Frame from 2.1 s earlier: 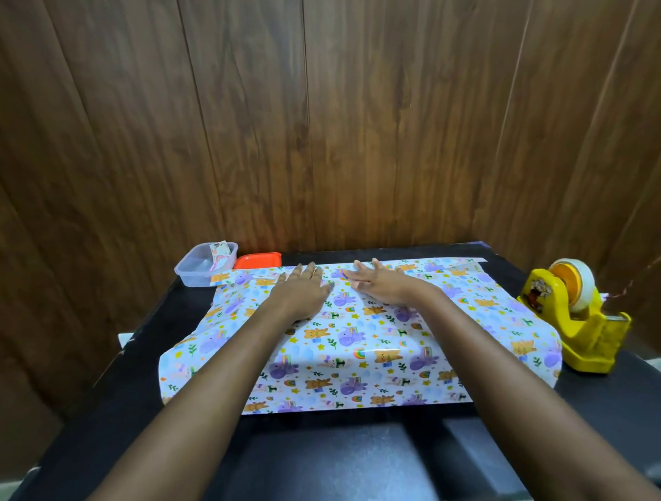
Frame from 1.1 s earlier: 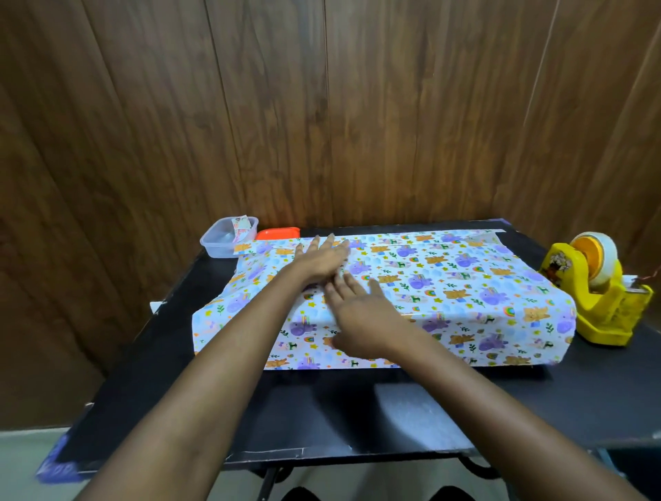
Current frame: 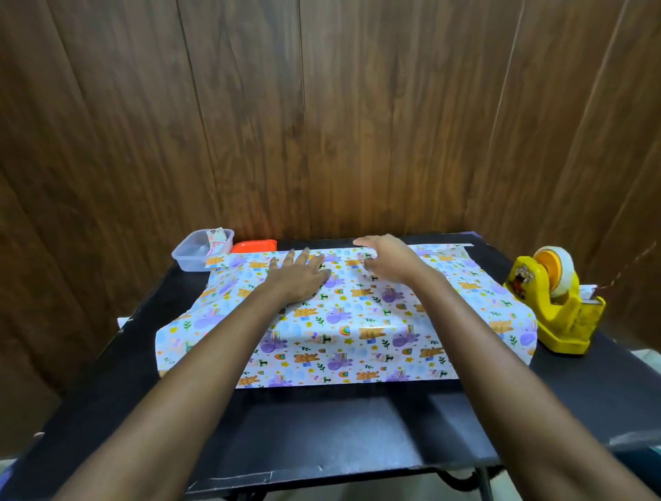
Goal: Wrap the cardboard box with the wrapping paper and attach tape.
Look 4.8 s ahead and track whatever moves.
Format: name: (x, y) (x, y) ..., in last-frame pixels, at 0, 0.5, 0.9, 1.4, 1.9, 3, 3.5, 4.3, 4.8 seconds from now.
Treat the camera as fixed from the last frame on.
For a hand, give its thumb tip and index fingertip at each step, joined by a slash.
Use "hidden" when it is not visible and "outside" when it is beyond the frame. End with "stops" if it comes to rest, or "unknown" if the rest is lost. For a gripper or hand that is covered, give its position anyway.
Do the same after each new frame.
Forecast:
left hand: (327, 269)/(322, 252) (320, 256)/(316, 239) (349, 270)/(336, 250) (355, 257)/(335, 252) (360, 257)/(340, 247) (353, 266)/(328, 242) (282, 248)/(278, 246) (240, 257)/(249, 249) (295, 267)/(298, 262)
right hand: (365, 260)/(354, 241) (342, 257)/(339, 255) (349, 232)/(356, 238) (346, 231)/(351, 236) (344, 225)/(346, 227) (348, 245)/(343, 249) (357, 244)/(348, 244) (379, 244)/(365, 243) (390, 254)/(368, 249)

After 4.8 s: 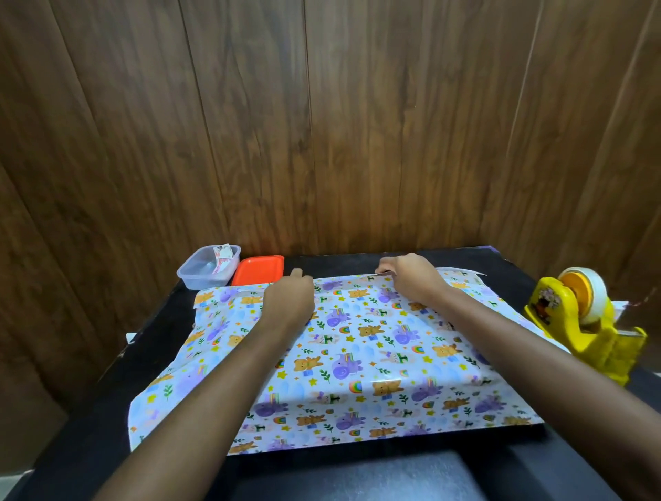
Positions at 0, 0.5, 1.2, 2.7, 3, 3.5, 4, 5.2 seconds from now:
patterned wrapping paper: (351, 353) (353, 357) (353, 357) (340, 362) (353, 358) stops
left hand: (298, 290)/(302, 284) (346, 303)/(329, 280) (354, 302)/(346, 282) (417, 310)/(385, 282) stops
right hand: (400, 275)/(377, 269) (414, 288)/(388, 267) (379, 295)/(379, 276) (615, 300)/(599, 289) (611, 316)/(624, 325) (598, 316)/(616, 323) (617, 330)/(623, 346) (631, 336)/(623, 344)

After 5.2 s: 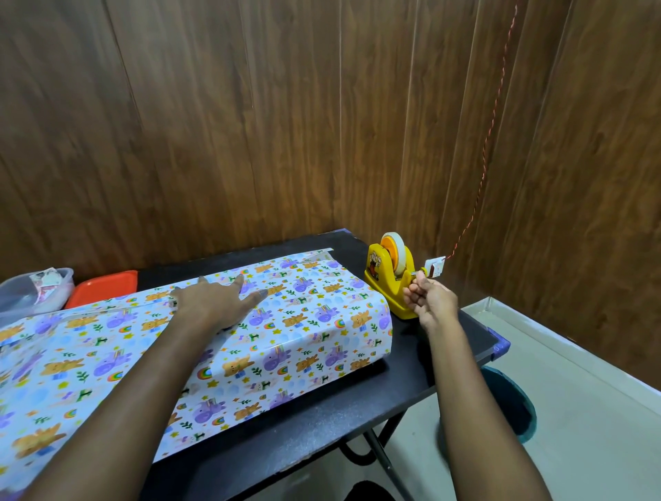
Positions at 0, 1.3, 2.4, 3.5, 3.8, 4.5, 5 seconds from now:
piece of clear tape: (418, 275) (418, 274) (417, 275) (211, 282) (201, 287) (198, 287) (211, 291)
left hand: (265, 291)/(240, 272) (266, 291)/(241, 271) (265, 291)/(243, 271) (211, 311)/(179, 262) (213, 312)/(179, 263) (213, 311)/(181, 266) (212, 311)/(184, 268)
right hand: (419, 274)/(414, 281) (414, 271)/(412, 283) (413, 282)/(411, 281) (220, 279)/(210, 288) (210, 278)/(203, 292) (204, 290)/(221, 293) (215, 293)/(227, 298)

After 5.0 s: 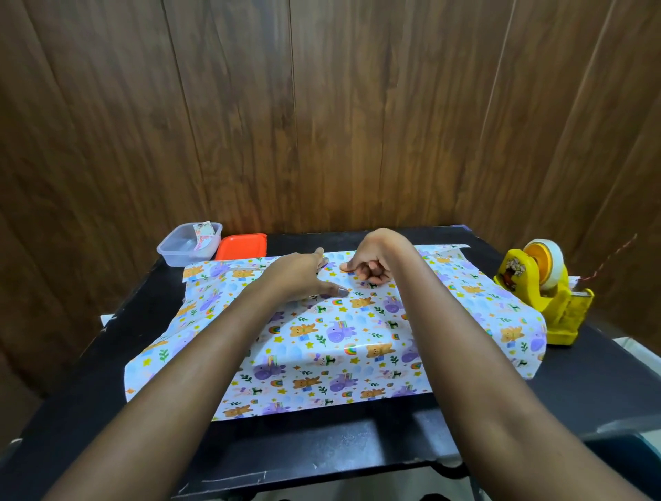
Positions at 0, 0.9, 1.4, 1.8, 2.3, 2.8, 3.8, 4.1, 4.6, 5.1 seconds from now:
patterned wrapping paper: (336, 327) (348, 310) (348, 310) (348, 310) (348, 310) (348, 310) (323, 322) (319, 321) (316, 320) (346, 314)
piece of clear tape: hidden hidden hidden (578, 296) (576, 304) (464, 257) (399, 256) (399, 257) (417, 267) hidden
left hand: (347, 288)/(323, 241) (526, 272)/(528, 268) (567, 296)/(575, 256) (562, 304)/(575, 282) (558, 301)/(575, 283) (405, 265)/(381, 244) (402, 268)/(385, 248) (404, 268)/(386, 248) (402, 269)/(384, 250) (539, 289)/(530, 273)
right hand: (345, 270)/(359, 277) (561, 279)/(569, 296) (573, 285)/(575, 289) (570, 294)/(572, 309) (575, 311)/(567, 319) (465, 258)/(468, 264) (404, 257)/(403, 263) (405, 259)/(407, 266) (420, 272)/(427, 276) (549, 277)/(562, 291)

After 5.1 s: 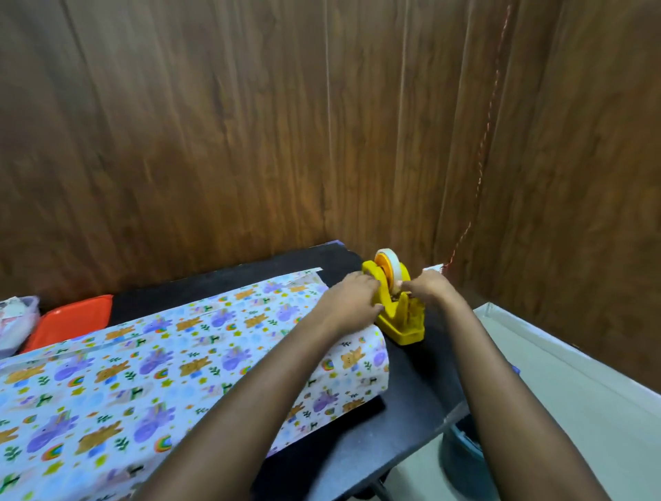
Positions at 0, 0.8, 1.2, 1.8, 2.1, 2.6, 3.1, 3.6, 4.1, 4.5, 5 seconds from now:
patterned wrapping paper: (176, 377) (176, 377) (176, 377) (176, 377) (176, 377) (176, 377) (176, 377) (192, 393) (193, 394) (194, 391) (186, 395)
piece of clear tape: hidden (417, 293) (416, 297) (356, 277) (218, 274) (70, 320) (94, 300) (133, 305) (73, 344) (69, 356) hidden
left hand: (381, 301)/(375, 286) (403, 306)/(415, 282) (395, 308)/(412, 288) (321, 272)/(337, 253) (161, 292)/(178, 275) (67, 317)/(63, 330) (43, 308)/(33, 287) (107, 354)/(99, 326) (70, 376)/(44, 348) stops
right hand: (394, 284)/(409, 294) (415, 291)/(413, 308) (418, 300)/(412, 316) (366, 274)/(354, 280) (233, 289)/(210, 272) (71, 321)/(68, 322) (100, 309)/(97, 315) (136, 316)/(134, 323) (83, 345)/(83, 357) (79, 360)/(75, 367) (79, 339)/(74, 347)

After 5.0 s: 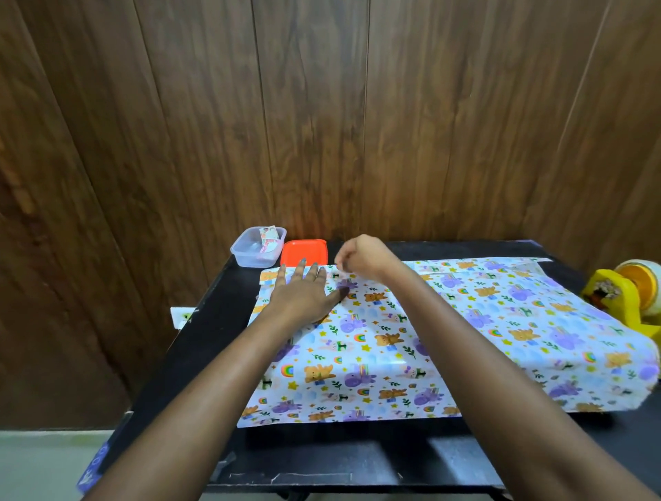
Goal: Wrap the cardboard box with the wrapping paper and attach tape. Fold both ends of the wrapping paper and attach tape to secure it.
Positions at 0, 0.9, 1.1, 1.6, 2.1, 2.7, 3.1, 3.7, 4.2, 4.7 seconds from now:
patterned wrapping paper: (423, 333) (416, 332) (420, 337) (453, 326) (428, 300) (436, 297) (453, 242) (482, 231) (457, 232) (451, 231)
brown cardboard box: hidden hidden hidden hidden hidden (436, 356) (484, 287) (478, 324) (452, 331) (446, 334)
left hand: (345, 288)/(323, 264) (421, 332)/(398, 289) (417, 380)/(431, 316) (371, 297)/(369, 295) (380, 274)/(386, 266) (375, 285)/(395, 290) (418, 325)/(438, 328) (468, 293)/(415, 212) (391, 294)/(419, 247) (407, 272)/(406, 264)
right hand: (348, 264)/(342, 269) (419, 262)/(411, 253) (434, 264)/(432, 272) (503, 304)/(495, 302) (484, 286)/(477, 296) (533, 294)/(493, 305) (501, 186)/(491, 207) (495, 295)/(509, 233) (522, 300)/(500, 247) (515, 297)/(483, 279)

